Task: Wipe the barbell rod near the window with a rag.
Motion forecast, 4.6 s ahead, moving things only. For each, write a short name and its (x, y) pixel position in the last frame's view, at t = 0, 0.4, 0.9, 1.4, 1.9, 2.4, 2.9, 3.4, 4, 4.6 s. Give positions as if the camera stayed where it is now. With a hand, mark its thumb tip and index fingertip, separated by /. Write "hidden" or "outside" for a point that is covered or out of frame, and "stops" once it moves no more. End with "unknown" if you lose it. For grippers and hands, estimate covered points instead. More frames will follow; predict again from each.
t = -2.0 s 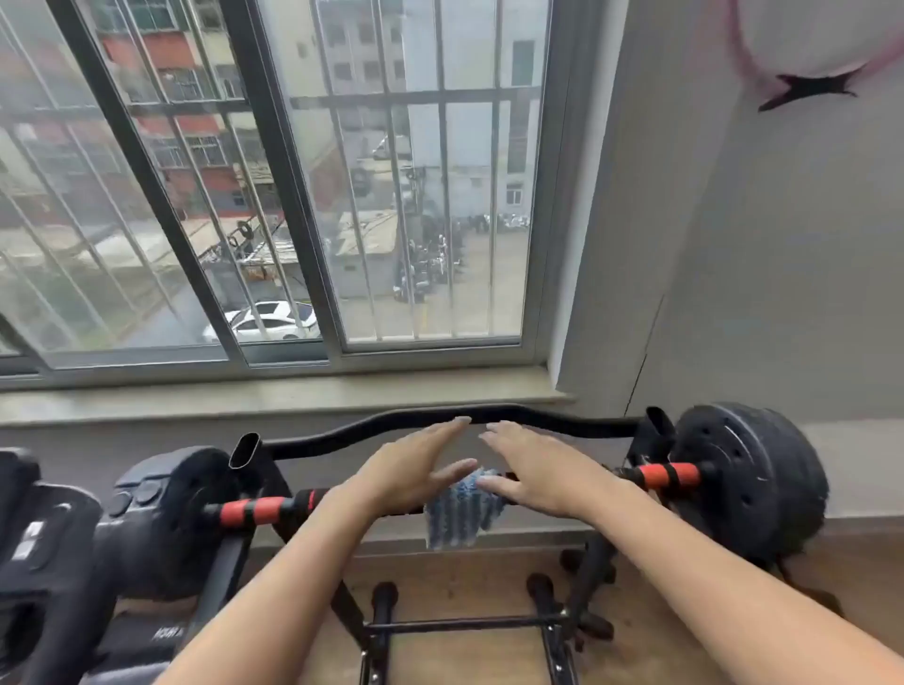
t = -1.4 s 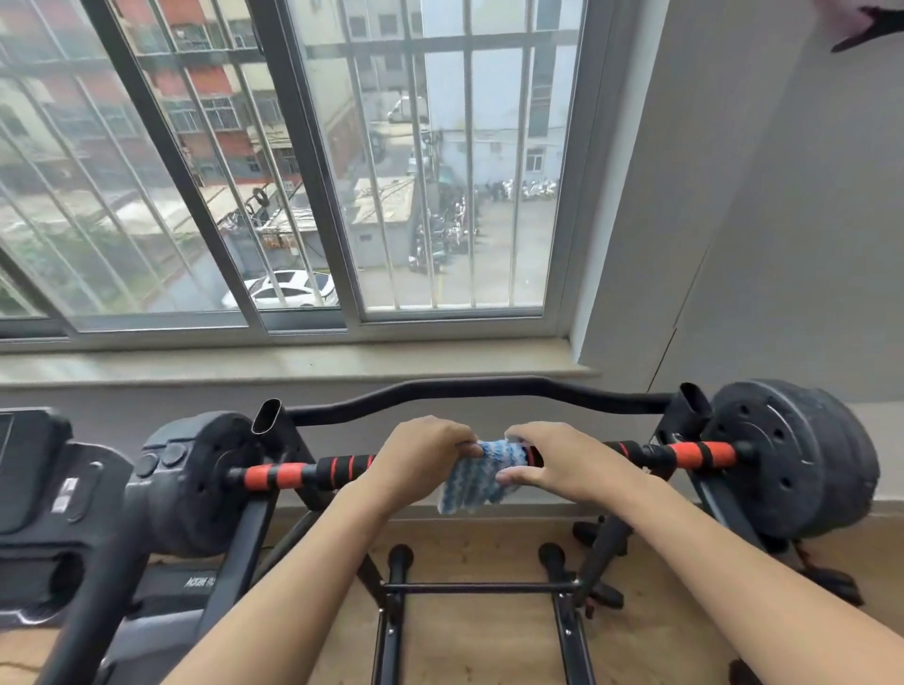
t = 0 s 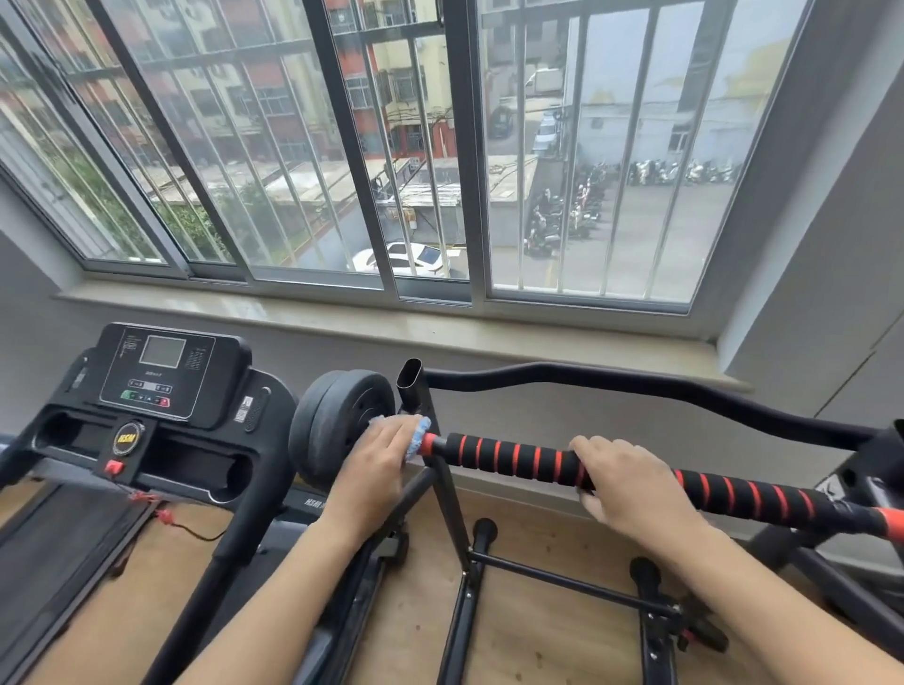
blue and white rag: (415, 434) (439, 447) (432, 460) (426, 468) (392, 479) (390, 499) (406, 506) (437, 533) (444, 611) (471, 471)
black and red barbell with weight plates: (621, 476) (632, 488) (628, 503) (627, 519) (625, 533) (635, 555) (647, 558) (635, 570) (585, 579) (604, 544)
left hand: (425, 448)/(422, 420) (446, 460)/(457, 436) (446, 476)/(464, 447) (426, 478)/(440, 457) (388, 501)/(404, 470) (395, 517)/(406, 476) (406, 520)/(412, 489) (414, 519)/(447, 511) (420, 562)/(430, 579) (430, 542)/(421, 510)
right hand: (583, 489)/(583, 462) (578, 486)/(599, 477) (579, 512)/(590, 497) (582, 528)/(596, 504) (596, 553)/(592, 514) (600, 567)/(617, 542) (611, 568)/(625, 554) (607, 576)/(616, 549) (435, 569)/(433, 556) (472, 481)/(481, 495)

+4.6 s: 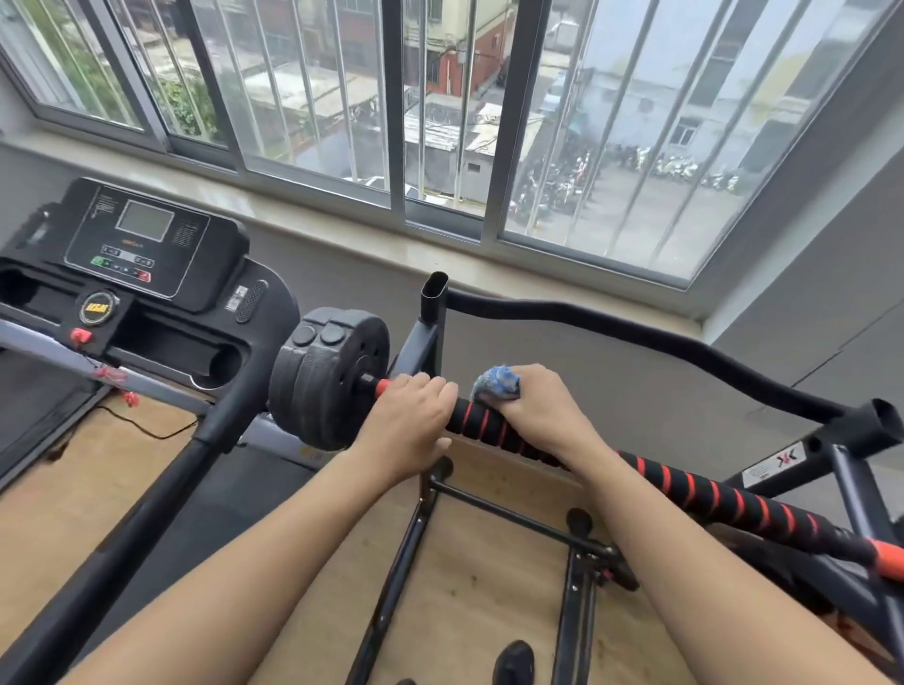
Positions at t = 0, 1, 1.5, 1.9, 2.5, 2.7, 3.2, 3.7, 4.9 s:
blue and white rag: (497, 383) (482, 401) (483, 389) (486, 386) (486, 375) (487, 365) (512, 363) (509, 362) (496, 374)
black and red barbell with weight plates: (610, 465) (605, 462) (600, 446) (602, 434) (601, 414) (604, 408) (602, 400) (603, 413) (598, 436)
left hand: (437, 446)/(434, 416) (448, 424)/(440, 423) (464, 418)/(448, 403) (465, 416)/(450, 406) (465, 392)/(454, 379) (472, 376)/(462, 373) (464, 379)/(453, 376) (462, 384)/(457, 374) (468, 403)/(463, 404)
right hand: (492, 394)/(499, 408) (502, 412)/(483, 415) (497, 395)/(476, 390) (492, 389)/(478, 381) (498, 377)/(483, 366) (495, 367)/(482, 356) (511, 375)/(518, 384) (500, 371)/(520, 372) (487, 383)/(498, 384)

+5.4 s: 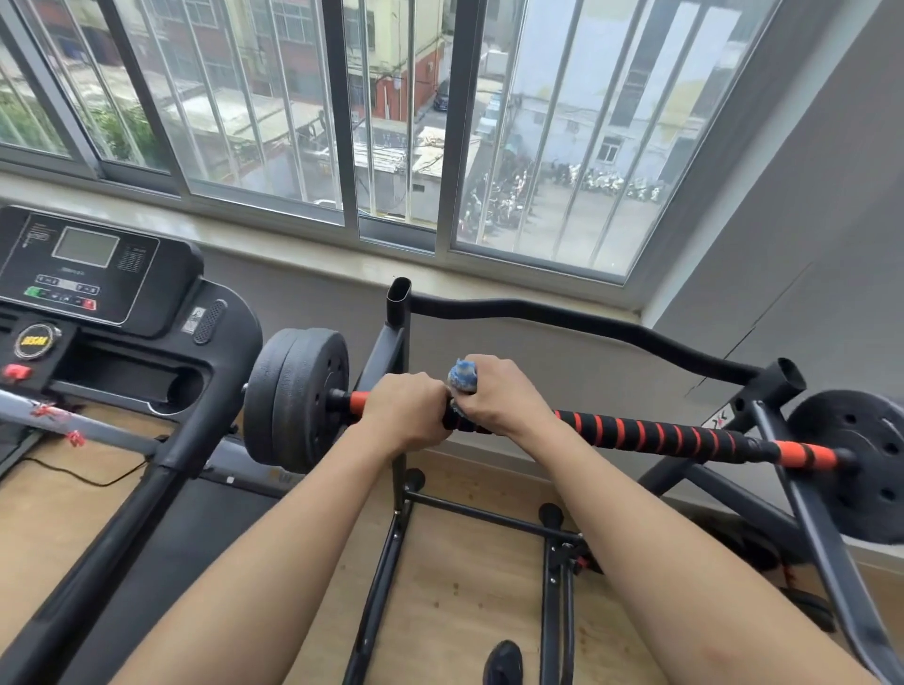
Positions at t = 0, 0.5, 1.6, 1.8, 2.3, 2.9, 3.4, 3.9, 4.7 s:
blue and white rag: (463, 377) (465, 391) (477, 381) (490, 413) (496, 428) (489, 415) (493, 394) (490, 378) (484, 376)
black and red barbell with weight plates: (562, 425) (565, 443) (568, 468) (569, 469) (570, 456) (576, 443) (579, 429) (577, 409) (577, 393)
left hand: (446, 412)/(437, 407) (447, 439)/(436, 427) (447, 457)/(443, 434) (451, 464)/(444, 447) (455, 468)/(445, 453) (457, 419)/(456, 419) (478, 436)/(461, 402) (472, 403)/(460, 383) (462, 384)/(456, 383)
right hand: (452, 390)/(462, 389) (450, 401)/(464, 406) (473, 397)/(487, 384) (482, 426)/(499, 426) (500, 428)/(479, 427) (493, 413)/(476, 405) (503, 394)/(482, 387) (497, 380)/(487, 371) (492, 370)/(488, 370)

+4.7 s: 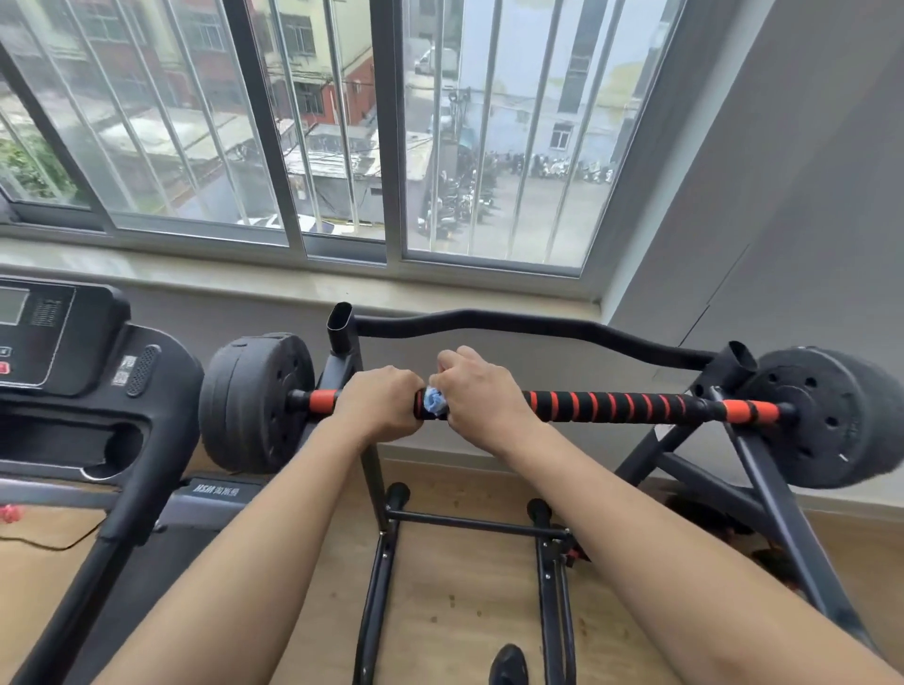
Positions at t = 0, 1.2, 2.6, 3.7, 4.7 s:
blue and white rag: (435, 401) (460, 444) (458, 382) (462, 371) (458, 399)
black and red barbell with weight plates: (534, 405) (534, 388) (531, 413) (537, 405) (543, 435)
left hand: (417, 408)/(410, 408) (409, 407)/(410, 399) (417, 415)/(418, 414) (430, 396)/(422, 395) (443, 426)/(429, 418)
right hand: (443, 394)/(439, 393) (481, 443)/(467, 443) (451, 393)/(458, 391) (453, 379)/(463, 376) (451, 410)/(461, 402)

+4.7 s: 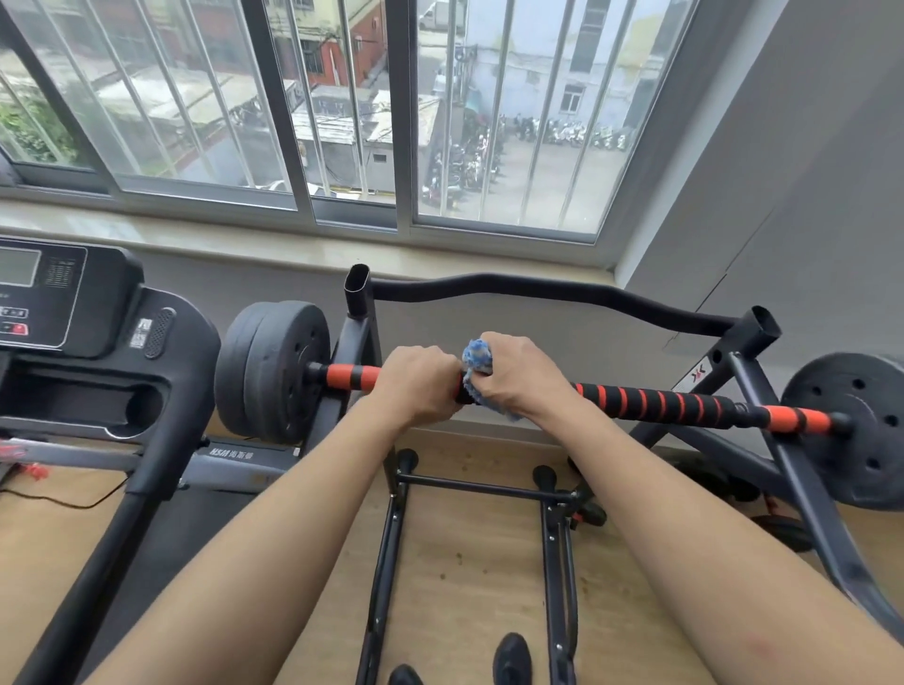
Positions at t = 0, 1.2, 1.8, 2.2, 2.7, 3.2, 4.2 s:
blue and white rag: (477, 362) (518, 378) (509, 386) (509, 390) (508, 370) (507, 362) (505, 349)
black and red barbell with weight plates: (562, 397) (557, 426) (566, 408) (562, 402) (568, 391) (568, 374) (561, 353)
left hand: (461, 388)/(447, 380) (446, 417)/(442, 405) (451, 413)/(453, 396) (461, 414)/(457, 396) (467, 388)/(466, 378) (465, 369)/(464, 364) (466, 357)/(465, 353)
right hand: (470, 372)/(481, 365) (501, 394)/(522, 405) (520, 383)/(496, 388) (517, 389)/(496, 383) (520, 369)/(495, 365) (517, 359)/(496, 347) (521, 343)/(511, 344)

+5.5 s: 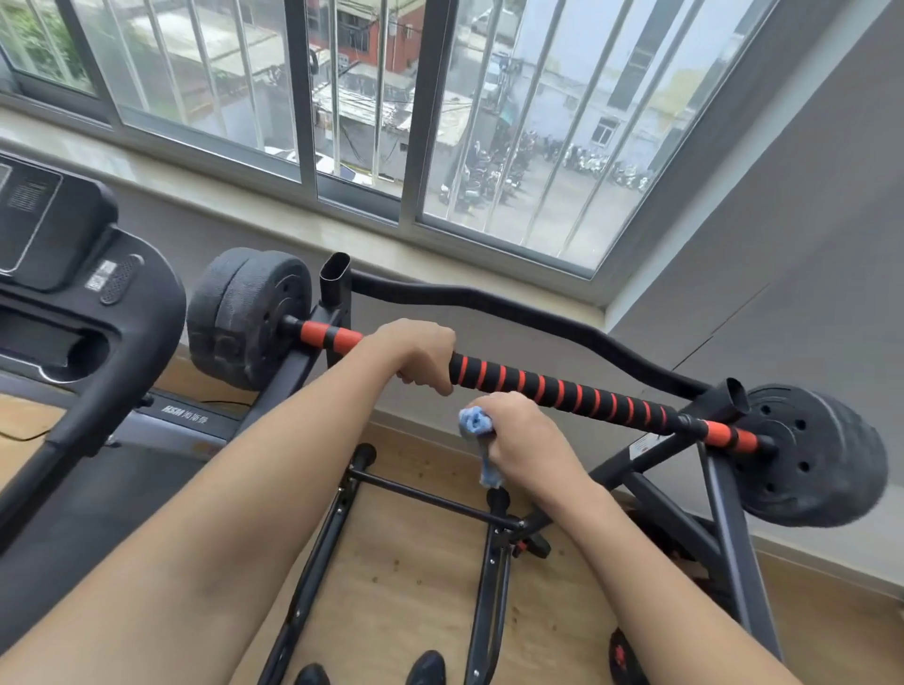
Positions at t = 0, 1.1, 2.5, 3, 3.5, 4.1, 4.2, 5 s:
blue and white rag: (477, 429) (485, 368) (487, 362) (486, 375) (484, 381) (480, 393) (476, 397) (488, 397)
black and red barbell with weight plates: (534, 386) (532, 402) (533, 408) (528, 417) (532, 425) (535, 442) (533, 446) (532, 469)
left hand: (441, 386)/(433, 374) (451, 398)/(439, 387) (454, 379)/(445, 383) (454, 394)/(443, 389) (463, 408)/(454, 401) (450, 417)/(445, 415) (443, 412)/(444, 421) (429, 446)/(433, 444)
right hand: (489, 434)/(474, 432) (485, 377)/(500, 377) (487, 373)/(499, 374) (484, 385)/(495, 383) (483, 388)/(494, 391) (481, 402)/(490, 402) (480, 403)/(488, 401) (496, 408)/(501, 410)

